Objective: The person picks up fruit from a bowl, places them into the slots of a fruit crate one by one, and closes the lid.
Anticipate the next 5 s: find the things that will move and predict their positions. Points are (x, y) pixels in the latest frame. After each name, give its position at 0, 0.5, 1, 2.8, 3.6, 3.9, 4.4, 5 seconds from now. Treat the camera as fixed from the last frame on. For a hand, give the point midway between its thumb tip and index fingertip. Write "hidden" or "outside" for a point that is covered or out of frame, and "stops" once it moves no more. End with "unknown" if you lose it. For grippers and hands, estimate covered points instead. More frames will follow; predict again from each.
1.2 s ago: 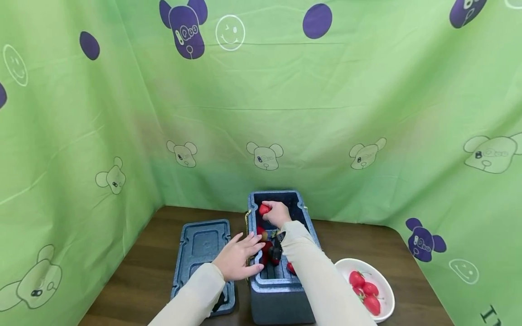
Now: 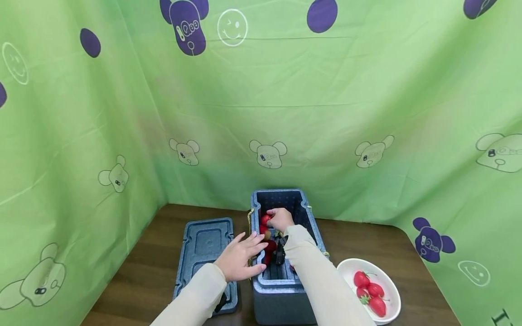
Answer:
red strawberry: (267, 220) (274, 243) (284, 276) stops
red cherry: (361, 280) (361, 280) (361, 280) (361, 280) (362, 273) (362, 271) (353, 235) (319, 204)
right hand: (281, 219) (297, 210) (365, 229) unknown

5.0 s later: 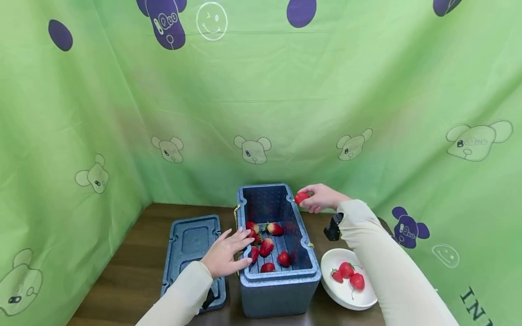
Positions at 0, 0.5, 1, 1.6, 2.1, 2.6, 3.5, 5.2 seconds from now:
red cherry: (302, 198) (276, 195) (264, 193) (254, 204) (254, 214) (253, 220) (257, 243) (257, 243)
right hand: (313, 200) (287, 197) (275, 197) (267, 205) (267, 215) (266, 220) (297, 201) (343, 279)

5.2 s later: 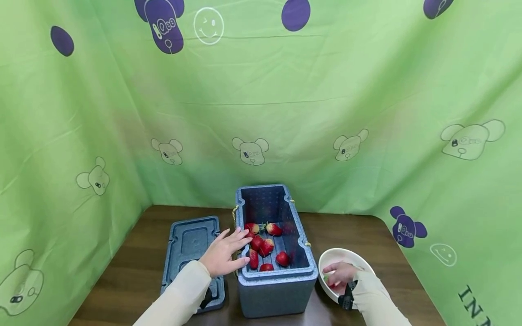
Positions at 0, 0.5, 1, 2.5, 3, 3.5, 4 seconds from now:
strawberry with green leaves: (330, 282) hidden hidden (288, 196) (261, 201) (258, 210) (255, 215)

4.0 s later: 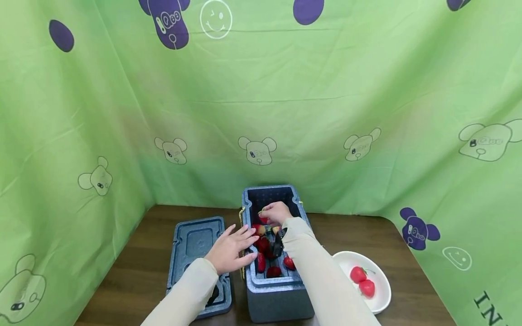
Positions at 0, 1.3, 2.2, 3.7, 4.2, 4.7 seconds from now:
strawberry with green leaves: (263, 218) (265, 225) (267, 254) stops
red cherry: (358, 274) (358, 274) (358, 274) (358, 274) (342, 279) (341, 275)
right hand: (274, 214) (275, 219) (313, 199) unknown

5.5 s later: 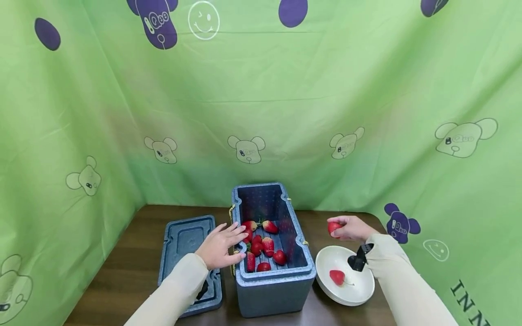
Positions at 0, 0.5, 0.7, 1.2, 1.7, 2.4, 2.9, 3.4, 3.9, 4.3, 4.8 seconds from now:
red cherry: (334, 227) (328, 206) (326, 201) (299, 193) (268, 193) (248, 202) (248, 211) (247, 218) (247, 218) (247, 218) (254, 234)
right hand: (344, 229) (336, 207) (334, 202) (309, 194) (278, 194) (259, 204) (259, 214) (260, 220) (260, 221) (260, 220) (262, 217)

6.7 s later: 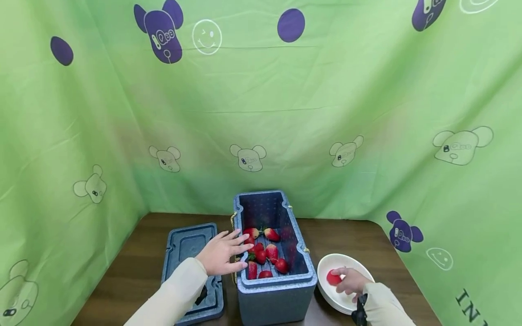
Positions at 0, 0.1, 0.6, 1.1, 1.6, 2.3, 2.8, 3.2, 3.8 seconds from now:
red cherry with long stem: (334, 278) (333, 276) (337, 272) (334, 272) (330, 272) (328, 270) (332, 264) (339, 237) (330, 212)

